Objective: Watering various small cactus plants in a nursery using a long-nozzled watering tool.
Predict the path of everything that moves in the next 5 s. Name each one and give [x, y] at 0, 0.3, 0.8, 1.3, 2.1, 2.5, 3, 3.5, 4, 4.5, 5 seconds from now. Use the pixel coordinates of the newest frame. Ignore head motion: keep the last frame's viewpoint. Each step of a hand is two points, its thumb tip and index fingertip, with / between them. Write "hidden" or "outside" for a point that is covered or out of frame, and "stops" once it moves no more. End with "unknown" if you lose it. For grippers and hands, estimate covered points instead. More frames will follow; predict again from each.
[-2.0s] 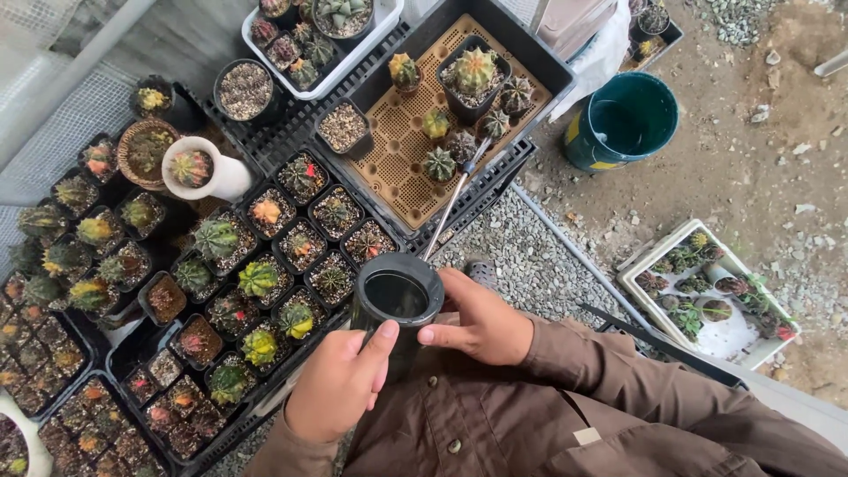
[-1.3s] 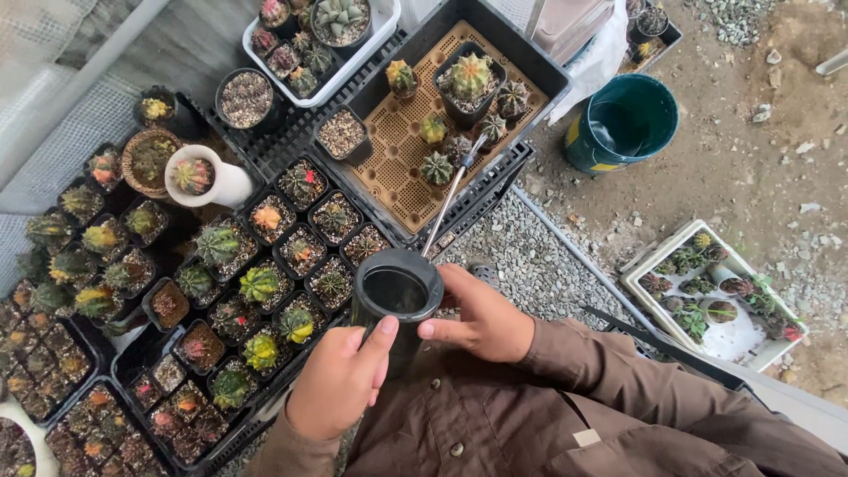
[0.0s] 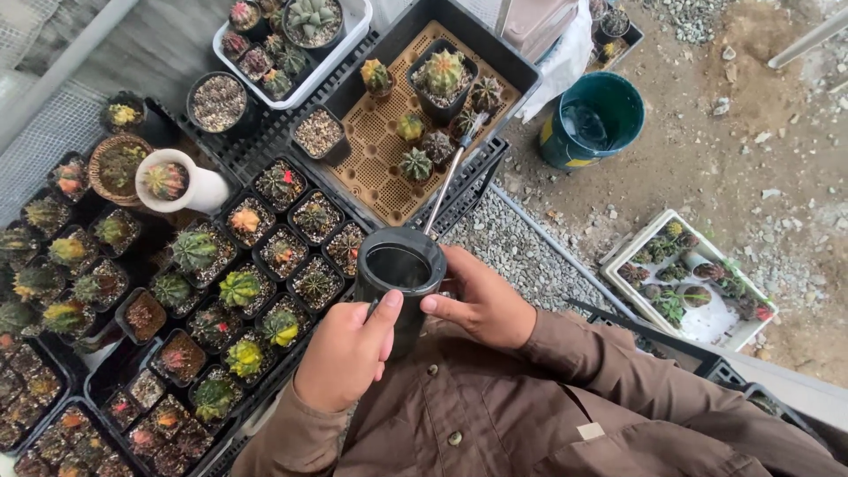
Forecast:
dark watering can with long metal spout: [398, 277] [378, 288] [384, 274] [361, 275] [295, 298] [276, 259] [282, 215] [244, 220] [191, 215] [208, 208] [226, 203]
left hand: [394, 295]/[378, 354] [373, 307]/[361, 366] [379, 292]/[365, 349] [358, 301]/[348, 359] [290, 315]/[278, 375] [266, 269]/[270, 324] [275, 218]/[285, 272] [237, 230]/[245, 280] [190, 226]/[218, 267] [206, 224]/[232, 266] [217, 215]/[236, 256]
right hand: [424, 306]/[416, 257] [406, 317]/[399, 266] [409, 298]/[408, 248] [393, 300]/[384, 250] [325, 318]/[321, 269] [306, 278]/[309, 229] [309, 226]/[307, 186] [278, 241]/[280, 190] [226, 244]/[223, 187] [243, 237]/[241, 188] [267, 232]/[270, 188]

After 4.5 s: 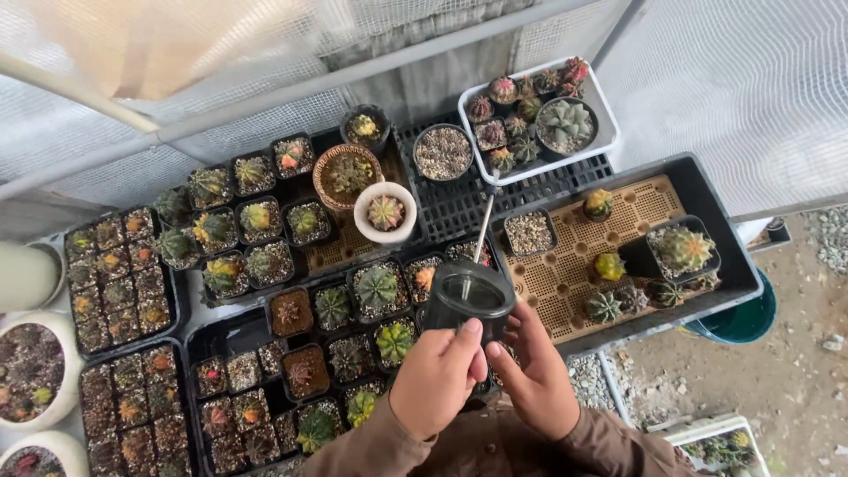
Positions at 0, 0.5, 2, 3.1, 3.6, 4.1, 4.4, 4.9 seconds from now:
dark watering can with long metal spout: [469, 302] [470, 293] [452, 280] [456, 289] [456, 257] [437, 298] [450, 307] [436, 304]
left hand: [470, 324]/[475, 377] [472, 312]/[475, 364] [459, 305]/[471, 355] [461, 315]/[469, 366] [460, 276]/[479, 327] [440, 318]/[454, 374] [453, 327]/[463, 384] [442, 325]/[455, 382]
right hand: [490, 349]/[501, 294] [492, 339]/[504, 290] [483, 318]/[480, 264] [501, 282]/[481, 242] [506, 246]/[460, 223] [482, 290]/[443, 281] [497, 304]/[460, 296] [484, 293]/[445, 280]

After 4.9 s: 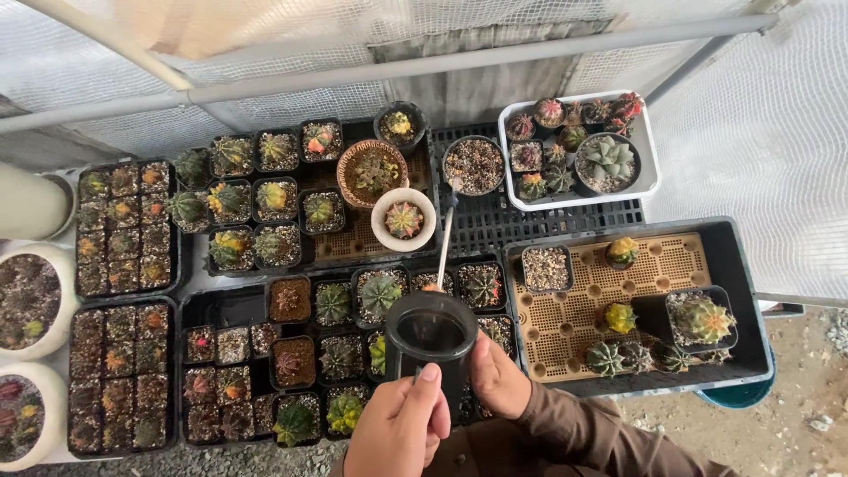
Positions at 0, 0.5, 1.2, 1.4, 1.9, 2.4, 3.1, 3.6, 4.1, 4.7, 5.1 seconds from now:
dark watering can with long metal spout: [429, 339] [479, 286] [494, 250] [498, 247] [526, 230] [532, 228] [542, 227] [556, 225] [567, 223] [573, 222] [586, 212]
left hand: [431, 368]/[433, 431] [483, 306]/[480, 371] [503, 265]/[497, 320] [506, 259]/[500, 314] [538, 242]/[534, 302] [546, 236]/[540, 297] [556, 235]/[547, 295] [570, 231]/[562, 293] [587, 226]/[577, 289] [592, 226]/[580, 289] [610, 212]/[595, 277]
right hand: [480, 337]/[443, 311] [532, 298]/[487, 277] [546, 266]/[502, 251] [546, 265]/[504, 254] [582, 248]/[523, 237] [586, 248]/[527, 238] [595, 252]/[537, 239] [608, 251]/[546, 235] [617, 252]/[557, 236] [624, 253]/[562, 234] [633, 245]/[571, 227]

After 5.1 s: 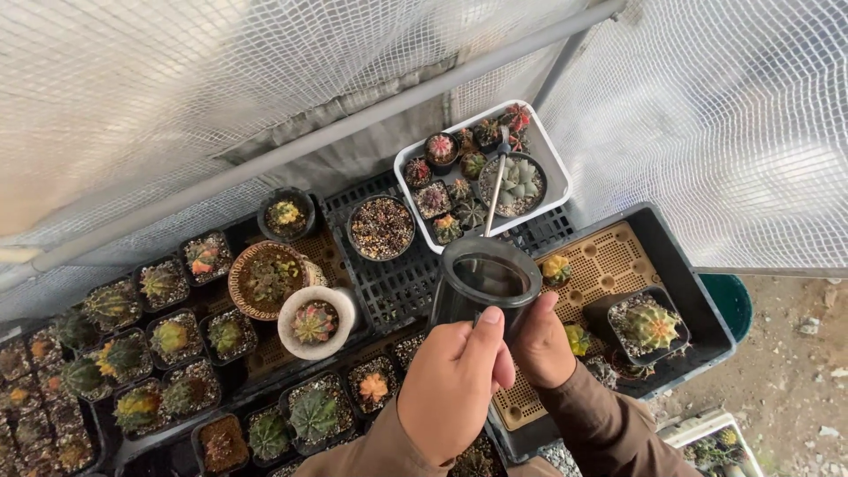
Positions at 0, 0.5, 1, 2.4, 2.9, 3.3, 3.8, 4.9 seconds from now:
dark watering can with long metal spout: [485, 285] [492, 284] [485, 295] [441, 340] [439, 360] [443, 386] [423, 395] [395, 439]
left hand: [494, 309]/[501, 384] [498, 308]/[506, 382] [491, 323]/[497, 399] [439, 374]/[451, 450] [434, 400]/outside [441, 429]/outside [419, 443]/outside outside
right hand: [548, 297]/[489, 282] [560, 299]/[498, 280] [548, 313]/[490, 284] [507, 347]/[452, 329] [506, 365]/[451, 345] [513, 398]/[449, 369] [492, 400]/[432, 369] [457, 451]/[404, 388]

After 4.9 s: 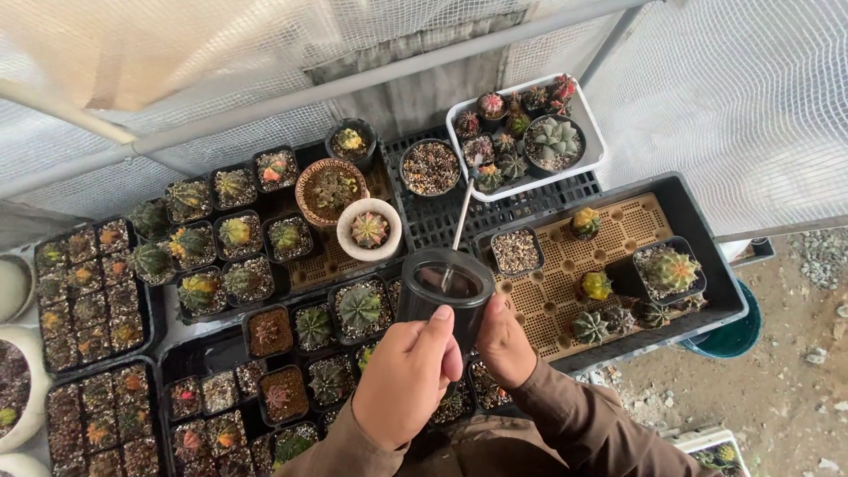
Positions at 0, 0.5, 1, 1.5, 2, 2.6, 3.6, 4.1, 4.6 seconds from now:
dark watering can with long metal spout: [445, 290] [438, 286] [450, 281] [436, 324] [441, 331] [464, 318] [500, 260] [531, 239] [554, 221]
left hand: [442, 312]/[449, 377] [437, 307]/[445, 372] [451, 299]/[456, 366] [432, 345]/[431, 416] [439, 354]/[436, 427] [467, 334]/[465, 408] [510, 268]/[511, 336] [553, 247]/[544, 314] [580, 224]/[572, 292]
right hand: [500, 299]/[450, 268] [491, 290]/[440, 265] [507, 287]/[454, 272] [487, 332]/[453, 309] [487, 342]/[453, 319] [514, 329]/[474, 318] [562, 280]/[497, 264] [591, 270]/[523, 280] [619, 248]/[543, 247]

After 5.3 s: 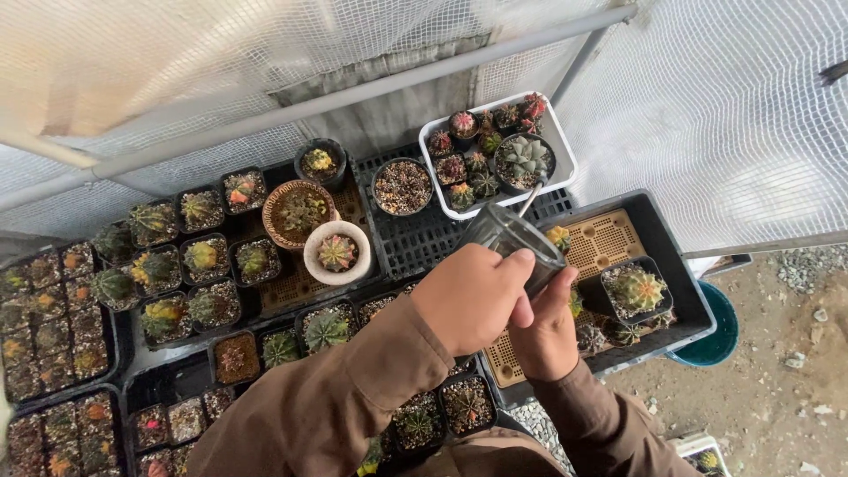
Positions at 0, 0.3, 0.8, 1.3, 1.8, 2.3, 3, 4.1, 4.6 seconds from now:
dark watering can with long metal spout: [510, 246] [492, 253] [476, 235] [485, 298] [502, 407] outside outside outside outside
left hand: [526, 254]/[518, 322] [504, 257]/[498, 325] [491, 246]/[489, 310] [495, 325]/[493, 389] outside outside outside outside outside
right hand: [573, 273]/[500, 260] [547, 275]/[483, 273] [540, 260]/[477, 251] [548, 302]/[484, 279] [592, 415]/[523, 334] outside outside outside outside

